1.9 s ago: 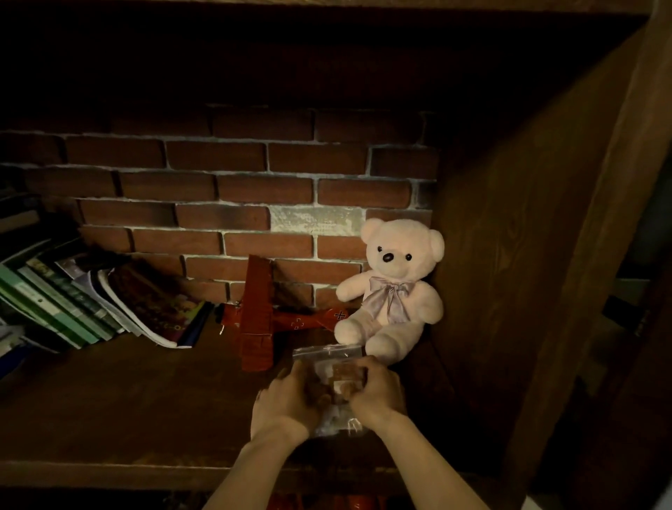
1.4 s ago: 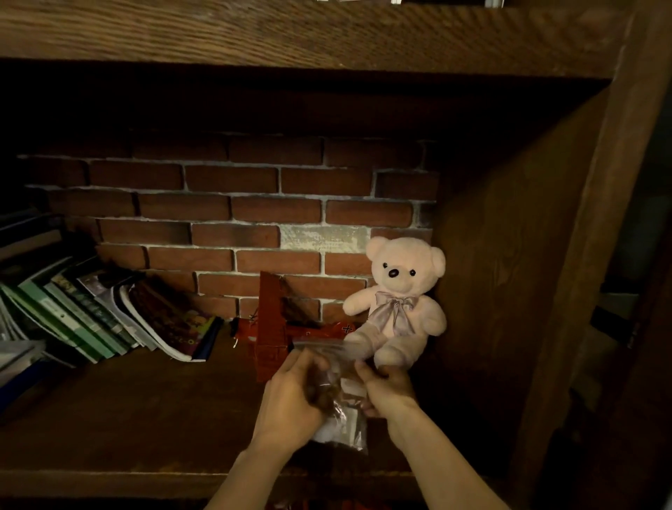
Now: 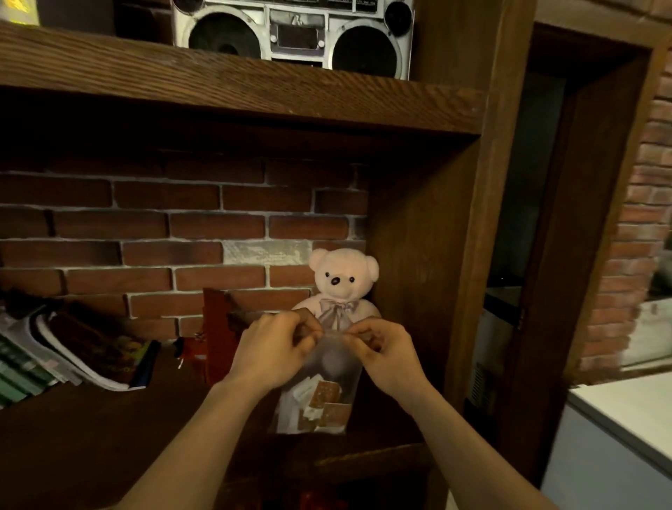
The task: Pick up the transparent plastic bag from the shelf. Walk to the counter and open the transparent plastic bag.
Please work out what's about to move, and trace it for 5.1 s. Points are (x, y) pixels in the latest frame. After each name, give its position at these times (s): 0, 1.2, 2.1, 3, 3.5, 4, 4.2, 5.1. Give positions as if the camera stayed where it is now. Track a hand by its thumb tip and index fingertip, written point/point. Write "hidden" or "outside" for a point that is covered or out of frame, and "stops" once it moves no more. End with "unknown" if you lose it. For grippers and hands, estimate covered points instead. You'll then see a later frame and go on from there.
transparent plastic bag: (319, 383) outside hidden hidden hidden hidden hidden hidden
bunch of orange and white packets: (317, 405) outside hidden hidden hidden hidden hidden hidden
left hand: (314, 335)/(315, 342) outside unknown
right hand: (347, 337)/(344, 339) outside unknown

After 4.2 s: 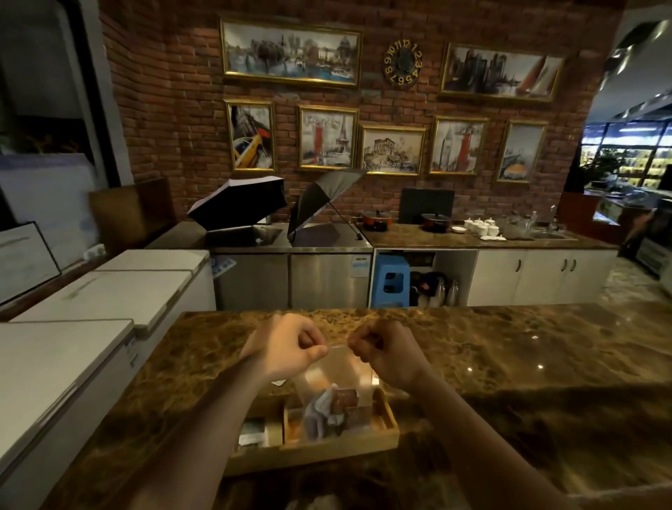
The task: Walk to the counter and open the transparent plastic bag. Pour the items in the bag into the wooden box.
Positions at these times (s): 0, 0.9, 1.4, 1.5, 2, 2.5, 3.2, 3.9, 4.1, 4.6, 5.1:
transparent plastic bag: (334, 391) (345, 343) (350, 343) (350, 343) (347, 347) (342, 341) (365, 302) (373, 366) (372, 375) (372, 380) (375, 381)
bunch of orange and white packets: (334, 412) (349, 354) (355, 354) (354, 354) (355, 360) (338, 354) (391, 324) (391, 346) (392, 343) (377, 355) (380, 358)
left hand: (330, 348)/(327, 347) (347, 307)/(349, 307) (347, 310)/(346, 307) (349, 313)/(347, 308) (317, 321)/(305, 316) (326, 307)/(327, 304) (329, 285)/(334, 287) (358, 303)/(350, 298) (385, 342)/(377, 311) (369, 358)/(363, 342) (367, 353)/(357, 341)
right hand: (351, 342)/(350, 346) (345, 303)/(348, 313) (348, 302)/(349, 311) (351, 307)/(350, 311) (372, 305)/(377, 308) (380, 318)/(378, 321) (391, 328)/(380, 328) (400, 344)/(406, 335) (396, 346)/(393, 333) (381, 354)/(377, 339) (391, 347)/(380, 331)

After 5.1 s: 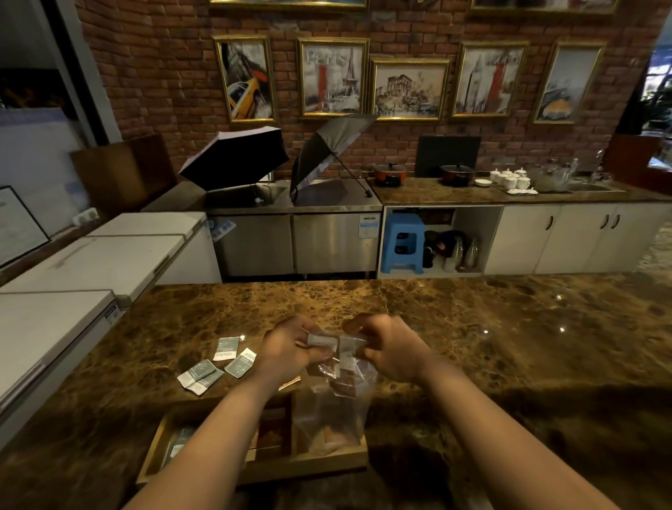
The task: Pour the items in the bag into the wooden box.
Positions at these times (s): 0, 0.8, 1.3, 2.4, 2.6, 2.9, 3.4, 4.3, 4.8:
transparent plastic bag: (336, 391) (336, 366) (336, 355) (259, 404) (261, 405) (269, 401) (268, 376) (276, 336) (335, 339)
bunch of orange and white packets: (342, 363) (340, 340) (350, 322) (261, 407) (263, 415) (270, 419) (264, 418) stops
left hand: (330, 352)/(319, 336) (323, 357)/(317, 319) (330, 340)/(320, 302) (235, 359)/(235, 350) (235, 361)/(236, 353) (245, 359)/(247, 350) (242, 344)/(240, 335) (256, 356)/(241, 322) (304, 348)/(288, 312)
right hand: (360, 348)/(347, 325) (365, 333)/(344, 313) (375, 315)/(358, 296) (277, 366)/(271, 348) (283, 364)/(265, 352) (286, 360)/(271, 354) (283, 334)/(264, 332) (305, 304)/(293, 294) (390, 324)/(394, 320)

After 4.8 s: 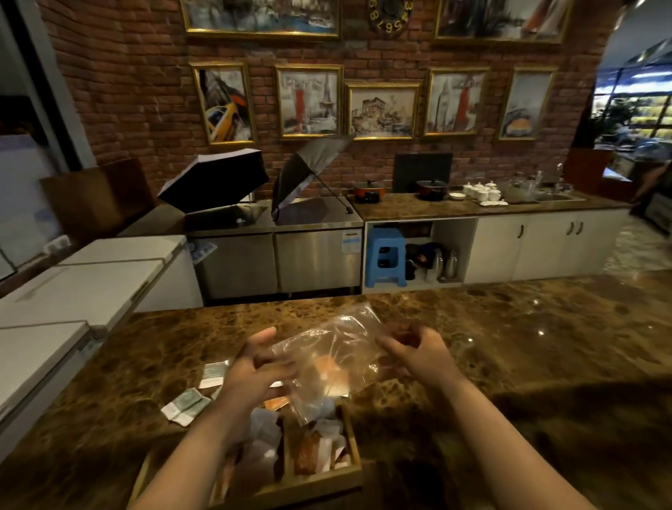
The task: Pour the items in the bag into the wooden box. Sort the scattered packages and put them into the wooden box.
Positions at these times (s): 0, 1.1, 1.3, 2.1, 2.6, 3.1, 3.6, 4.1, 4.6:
transparent plastic bag: (328, 358) (466, 423) (462, 431) (485, 431) stops
bunch of orange and white packets: (258, 447) (258, 447) (258, 447) (258, 447) (262, 455) (260, 458) (260, 448) (262, 467) (249, 469)
left hand: (298, 368)/(281, 332) (464, 429)/(454, 387) (455, 446)/(445, 401) (339, 398)/(341, 363) (259, 422)/(265, 402) (250, 425)/(258, 406) (242, 429)/(243, 423) (240, 458)/(247, 448) (227, 442)/(243, 416)
right hand: (381, 339)/(385, 335) (524, 436)/(515, 397) (516, 440)/(511, 418) (410, 405)/(408, 397) (264, 454)/(263, 406) (248, 475)/(265, 412) (257, 438)/(251, 431) (265, 466)/(264, 463) (256, 456)/(249, 456)

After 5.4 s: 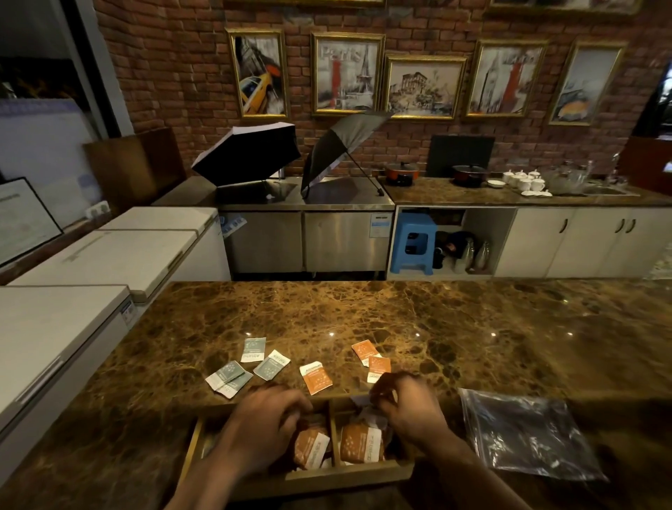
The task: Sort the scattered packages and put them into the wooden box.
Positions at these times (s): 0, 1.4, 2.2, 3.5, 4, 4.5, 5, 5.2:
orange tea packet: (316, 378) (326, 386) (318, 395) hidden hidden hidden hidden hidden
orange tea packet: (379, 368) (376, 372) (372, 397) hidden hidden hidden hidden hidden
orange tea packet: (365, 351) (365, 351) (365, 351) (374, 362) (372, 351) (335, 368) (308, 432) (308, 432)
left hand: (301, 408)/(312, 403) (323, 387)/(323, 356) (322, 386)/(324, 358) (390, 367)/(383, 344) (380, 355)/(373, 337) (353, 380)/(340, 355) (305, 421)/(301, 387) (252, 389)/(250, 369)
right hand: (377, 395)/(370, 387) (380, 369)/(376, 353) (385, 376)/(372, 362) (396, 389)/(410, 376) (388, 386)/(401, 369) (391, 382)/(402, 352) (391, 388)/(395, 377) (369, 359)/(368, 355)

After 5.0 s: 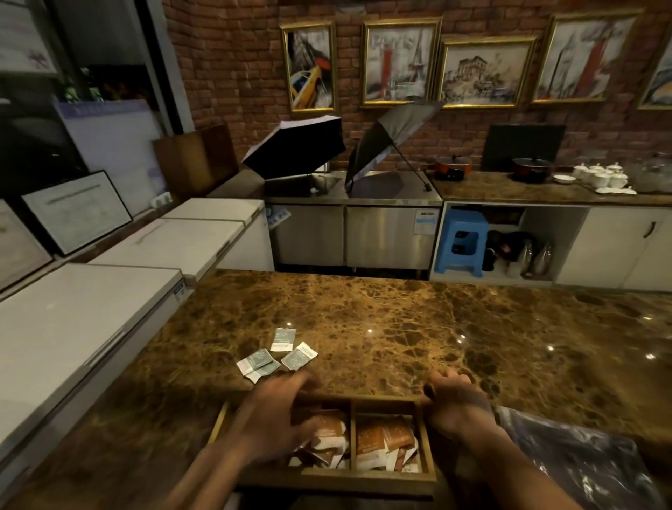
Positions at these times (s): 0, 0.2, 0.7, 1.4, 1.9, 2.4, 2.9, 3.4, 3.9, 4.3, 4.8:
green tea packet: (299, 356) (299, 356) (298, 357) (296, 354) (269, 425) hidden hidden hidden hidden hidden hidden
green tea packet: (284, 340) (284, 340) (284, 340) (284, 340) (284, 340) (284, 340) (284, 340) (282, 340) (274, 353) (273, 397) (255, 427)
green tea packet: (254, 362) (255, 361) (256, 361) (239, 344) (230, 434) (240, 440) stops
green tea packet: (265, 370) (265, 370) (265, 370) (265, 370) (265, 370) (265, 370) (263, 375) (249, 364) (249, 390) (251, 423) hidden
left hand: (323, 418)/(322, 383) (275, 379)/(274, 359) (246, 361)/(252, 352) (224, 349)/(223, 342) (232, 421)/(237, 401) (249, 419)/(254, 387) (258, 367)/(262, 347) (243, 367)/(246, 350) (242, 376)/(247, 360) (243, 422)/(245, 403) (230, 386)/(233, 380)
right hand: (418, 395)/(424, 383) (396, 362)/(396, 357) (299, 352)/(306, 344) (301, 337)/(290, 336) (268, 406)/(258, 397) (295, 354)/(291, 355) (290, 337)/(288, 327) (287, 340)/(278, 327) (280, 351)/(273, 334) (283, 379)/(268, 368) (317, 364)/(311, 360)

